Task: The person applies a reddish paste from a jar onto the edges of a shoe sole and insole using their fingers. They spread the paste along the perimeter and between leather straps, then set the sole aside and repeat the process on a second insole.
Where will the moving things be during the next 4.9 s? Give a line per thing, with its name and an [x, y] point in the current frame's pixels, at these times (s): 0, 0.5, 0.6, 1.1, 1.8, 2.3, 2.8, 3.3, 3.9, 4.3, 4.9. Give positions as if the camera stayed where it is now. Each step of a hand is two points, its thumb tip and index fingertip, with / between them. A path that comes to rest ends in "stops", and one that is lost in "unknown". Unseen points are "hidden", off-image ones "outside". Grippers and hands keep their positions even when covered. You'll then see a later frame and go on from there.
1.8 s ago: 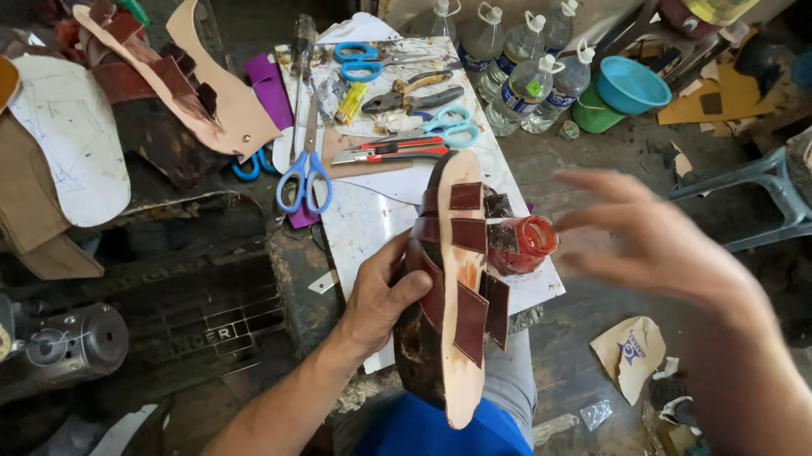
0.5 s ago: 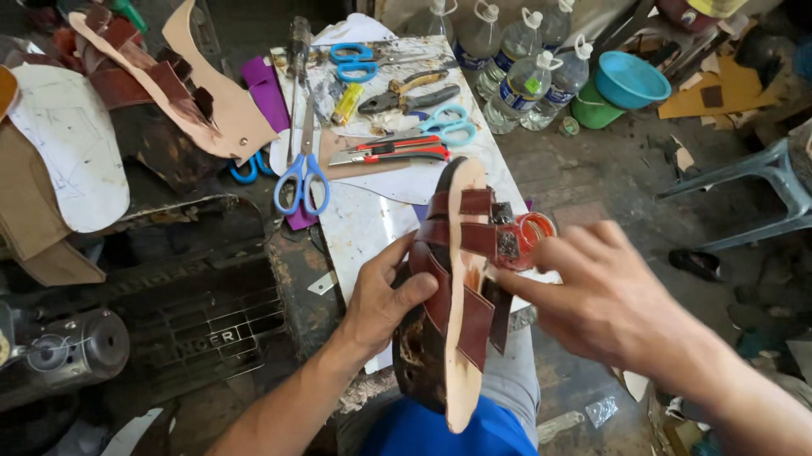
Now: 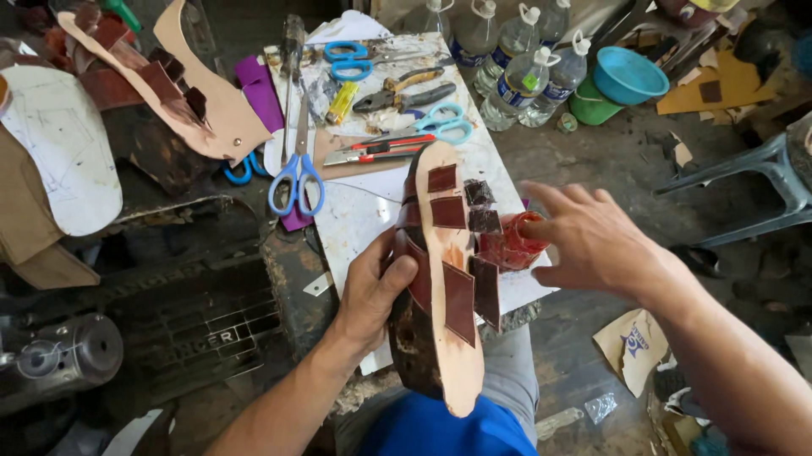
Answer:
left hand: [413, 263]/[428, 227] [412, 259]/[424, 229] [410, 260]/[425, 220] [412, 263]/[427, 229] [408, 259]/[426, 226] [407, 257]/[425, 221] [412, 254]/[427, 224] [411, 257]/[427, 223] [408, 256]/[425, 224] [406, 254]/[424, 225] [408, 235]/[427, 217]
right hand: [536, 278]/[511, 227] [592, 294]/[566, 280] [576, 318]/[539, 287] [518, 265]/[460, 255] [516, 328]/[483, 312] [541, 285]/[517, 237] [572, 281]/[565, 271] [529, 279]/[485, 253] [514, 323]/[482, 304] [510, 328]/[475, 309] [519, 293]/[493, 307]

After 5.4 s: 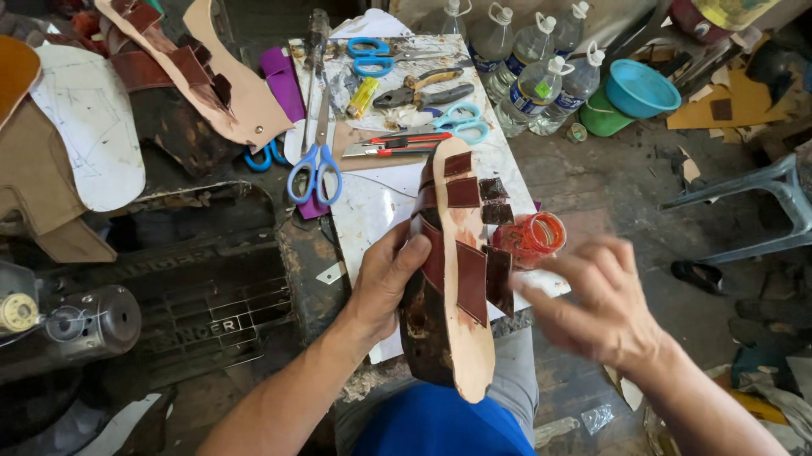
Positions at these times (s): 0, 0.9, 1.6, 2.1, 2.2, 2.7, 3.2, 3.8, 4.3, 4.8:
brown-strapped sandal on a dark shoe last: [452, 270] [440, 258] [369, 228] [403, 285] [397, 282] [402, 290] [401, 294] [416, 292] stops
left hand: [431, 232]/[441, 214] [401, 251]/[420, 224] [339, 219]/[402, 213] [384, 248]/[401, 224] [383, 242]/[399, 221] [398, 228]/[417, 220] [404, 244]/[416, 232] [421, 263]/[425, 227] [407, 265]/[420, 231] [417, 274]/[421, 232]
right hand: [540, 291]/[513, 279] [576, 266]/[567, 230] [587, 252]/[572, 221] [584, 326]/[568, 307] [568, 346]/[548, 279] [492, 314]/[466, 226] [484, 322]/[460, 232] [491, 318]/[475, 245] [565, 260]/[553, 223] [576, 246]/[567, 218]

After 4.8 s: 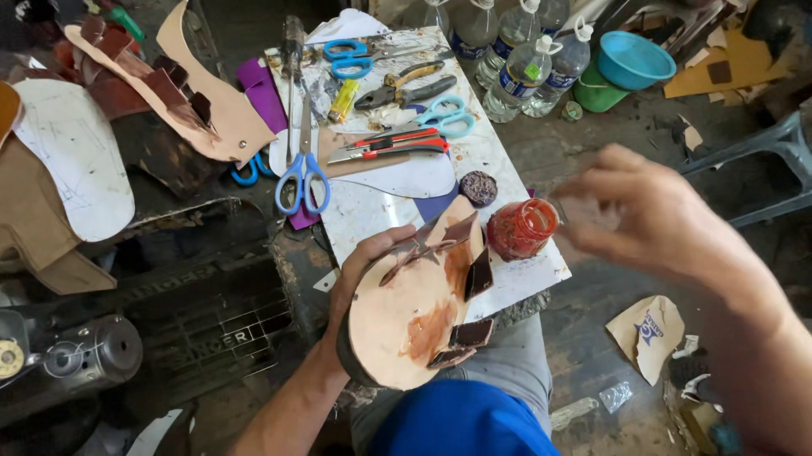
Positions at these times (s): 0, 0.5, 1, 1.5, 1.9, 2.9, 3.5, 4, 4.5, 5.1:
brown-strapped sandal on a dark shoe last: [411, 298] [417, 300] [422, 304] [416, 297] [424, 291] [432, 297] [432, 298] [431, 302] [433, 298] [422, 296]
left hand: [405, 277]/[407, 234] [401, 280]/[402, 241] [414, 284]/[407, 240] [401, 276]/[406, 234] [403, 279]/[401, 241] [417, 286]/[409, 240] [428, 287]/[406, 241] [426, 291]/[404, 253] [425, 291]/[404, 251] [421, 285]/[397, 245]
right hand: [561, 234]/[551, 206] [501, 332]/[457, 247] [504, 353]/[448, 262] [500, 340]/[457, 265] [534, 335]/[491, 277] [563, 240]/[565, 221] [516, 355]/[455, 265] [485, 374]/[437, 308] [472, 382]/[432, 312] [490, 353]/[457, 266]

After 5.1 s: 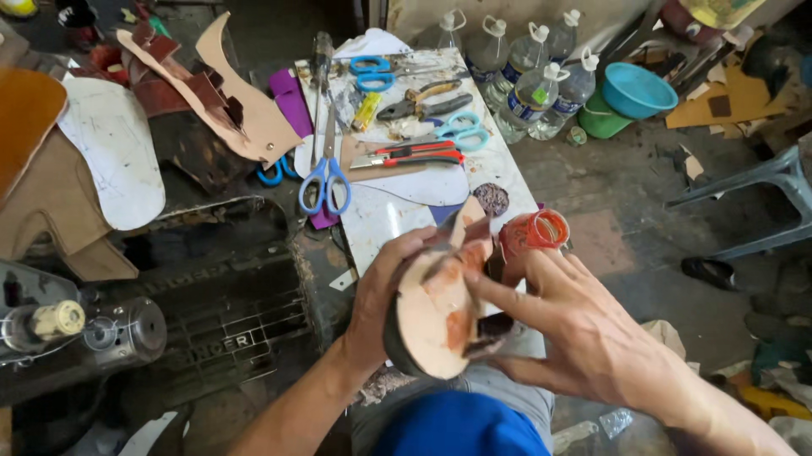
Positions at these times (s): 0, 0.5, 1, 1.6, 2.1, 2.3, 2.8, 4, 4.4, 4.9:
brown-strapped sandal on a dark shoe last: [438, 291] [440, 293] [455, 296] [449, 297] [448, 294] [452, 293] [454, 295] [457, 295] [455, 295] [449, 299]
left hand: [436, 282]/[417, 241] [436, 279]/[432, 248] [449, 297]/[428, 251] [449, 293]/[426, 248] [445, 290]/[422, 246] [450, 289]/[426, 245] [458, 297]/[433, 250] [452, 291]/[431, 253] [447, 287]/[430, 250] [444, 293]/[424, 253]
right hand: [501, 349]/[472, 263] [541, 340]/[516, 270] [552, 267]/[545, 237] [536, 376]/[495, 302] [498, 378]/[466, 292] [510, 375]/[464, 295] [521, 375]/[475, 282] [503, 398]/[464, 298] [516, 377]/[473, 276] [576, 275]/[559, 235]

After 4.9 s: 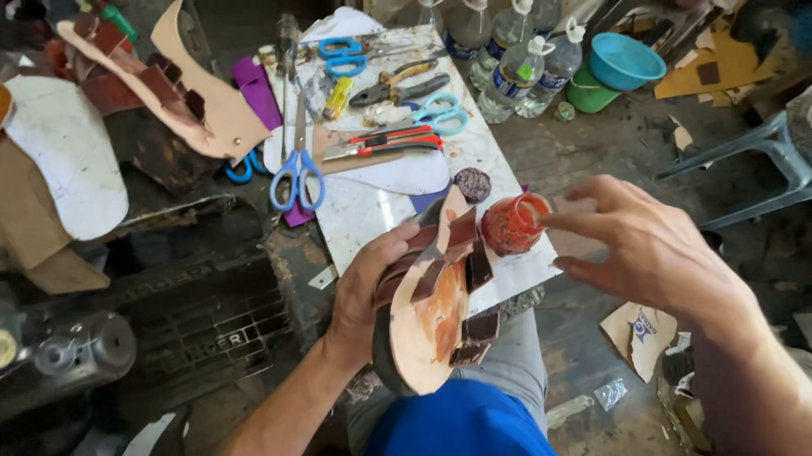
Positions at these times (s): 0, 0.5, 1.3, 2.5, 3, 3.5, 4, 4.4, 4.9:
left hand: [422, 287]/[397, 247] [436, 293]/[412, 252] [445, 308]/[419, 252] [436, 305]/[420, 258] [445, 309]/[425, 255] [446, 312]/[425, 256] [438, 306]/[418, 255] stops
right hand: [560, 260]/[541, 219] [565, 242]/[542, 219] [504, 298]/[482, 260] [490, 328]/[475, 276] [506, 306]/[498, 271] [502, 295]/[490, 259] [532, 326]/[512, 282] [539, 243]/[536, 233] [510, 345]/[485, 289]

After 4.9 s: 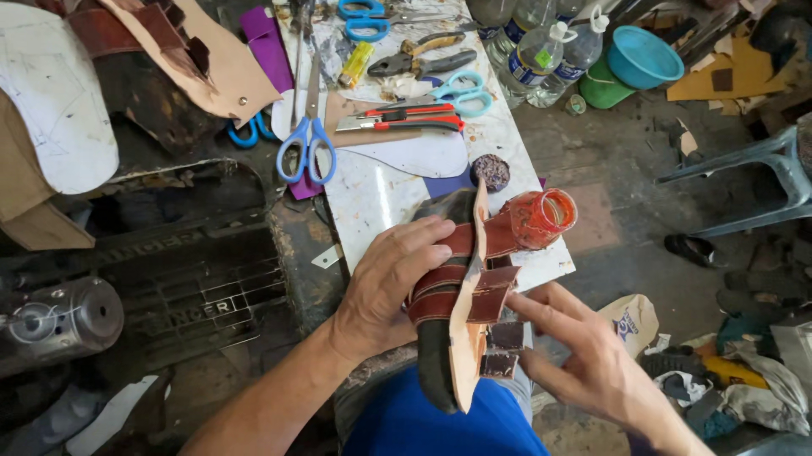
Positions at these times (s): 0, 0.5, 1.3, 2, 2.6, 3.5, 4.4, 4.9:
brown-strapped sandal on a dark shoe last: [457, 296] [459, 300] [468, 304] [460, 296] [455, 286] [461, 282] stops
left hand: [454, 306]/[444, 251] [458, 306]/[447, 255] [463, 311]/[457, 261] [467, 310]/[453, 250] [456, 299]/[440, 247] stops
right hand: [525, 348]/[504, 288] [502, 328]/[503, 298] [507, 307]/[496, 275] [513, 296]/[500, 263] [570, 299]/[569, 294] [584, 258]/[580, 200] [517, 363]/[488, 327] [516, 329]/[500, 304]

